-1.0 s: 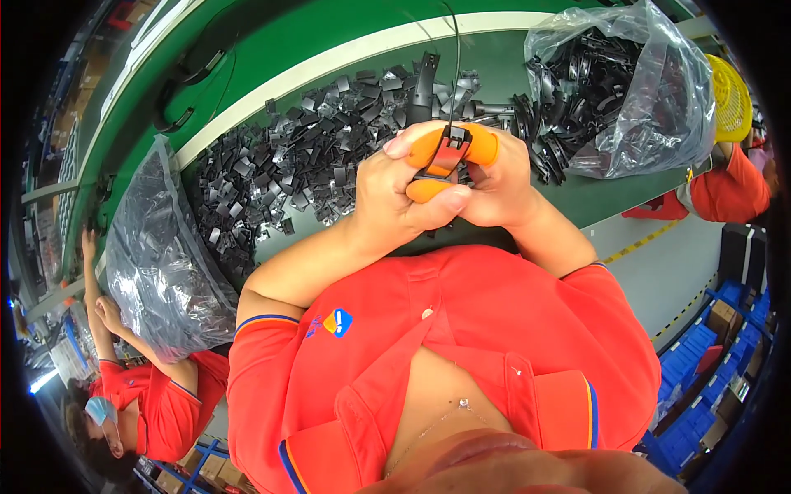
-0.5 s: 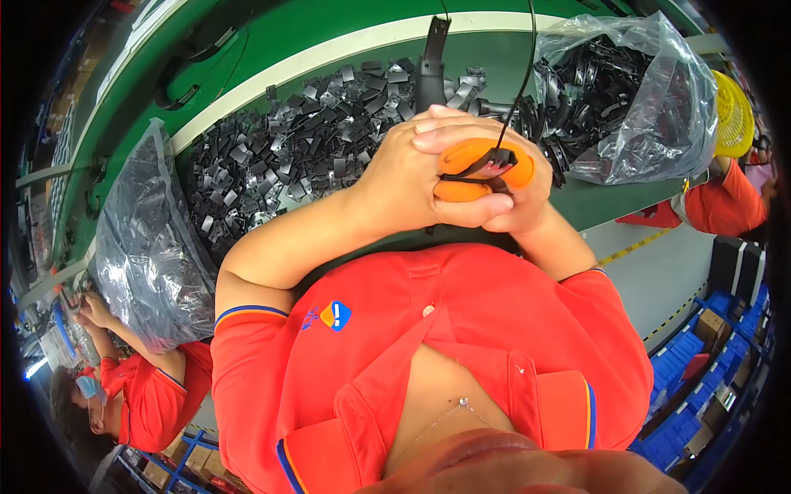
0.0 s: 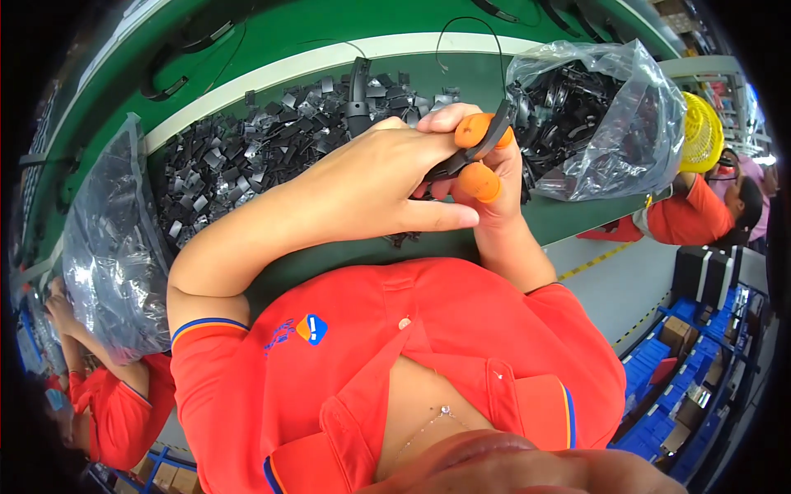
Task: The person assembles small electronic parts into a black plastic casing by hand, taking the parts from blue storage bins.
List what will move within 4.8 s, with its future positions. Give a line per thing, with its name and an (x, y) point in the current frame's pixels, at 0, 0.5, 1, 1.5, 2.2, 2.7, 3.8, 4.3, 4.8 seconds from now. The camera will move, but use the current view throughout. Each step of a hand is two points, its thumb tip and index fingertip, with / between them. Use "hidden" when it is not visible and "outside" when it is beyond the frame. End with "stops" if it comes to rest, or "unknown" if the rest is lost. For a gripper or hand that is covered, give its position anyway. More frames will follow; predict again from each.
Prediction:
black headphone headband with wire: (377, 154) (357, 60) outside stops
black headphone headband with wire: (195, 46) (195, 46) (195, 46) (211, 29) outside (410, 146) (407, 174) (405, 170) (398, 144)
small curved black plastic cover: hidden hidden hidden (515, 102) (529, 99) (455, 108) (438, 122) (435, 123) (441, 118)
left hand: (466, 222)/(452, 177) (401, 78)/(403, 59) outside (218, 19)/(192, 21) outside (350, 77)/(389, 79) (387, 100)/(414, 113) (393, 106)/(410, 115) (400, 110)/(414, 124)
right hand: (470, 175)/(450, 126) (503, 88)/(491, 67) (488, 129)/(487, 116) (491, 117)/(499, 109) (564, 104)/(541, 86) (486, 106)/(462, 83) (490, 101)/(451, 80) (481, 102)/(461, 95) (489, 119)/(442, 98)

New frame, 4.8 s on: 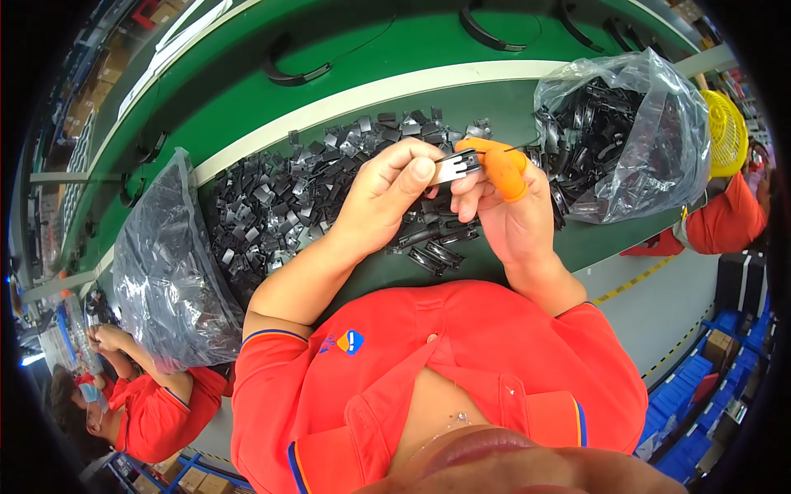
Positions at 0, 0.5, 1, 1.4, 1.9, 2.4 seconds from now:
black headphone headband with wire: (426, 193) (427, 213) (430, 217) (430, 222) (428, 222) (284, 203)
small curved black plastic cover: (466, 162) (468, 177) (462, 194) (463, 203) (467, 168) (436, 166)
left hand: (427, 159)/(443, 168) (430, 170)/(442, 187) (453, 221)/(457, 184) (453, 235)/(465, 208) (417, 207)/(451, 197) (207, 148)/(223, 94)
right hand: (509, 160)/(466, 141) (510, 170)/(461, 158) (476, 170)/(472, 164) (482, 177)/(472, 171) (521, 146)/(483, 133) (487, 126)/(479, 109)

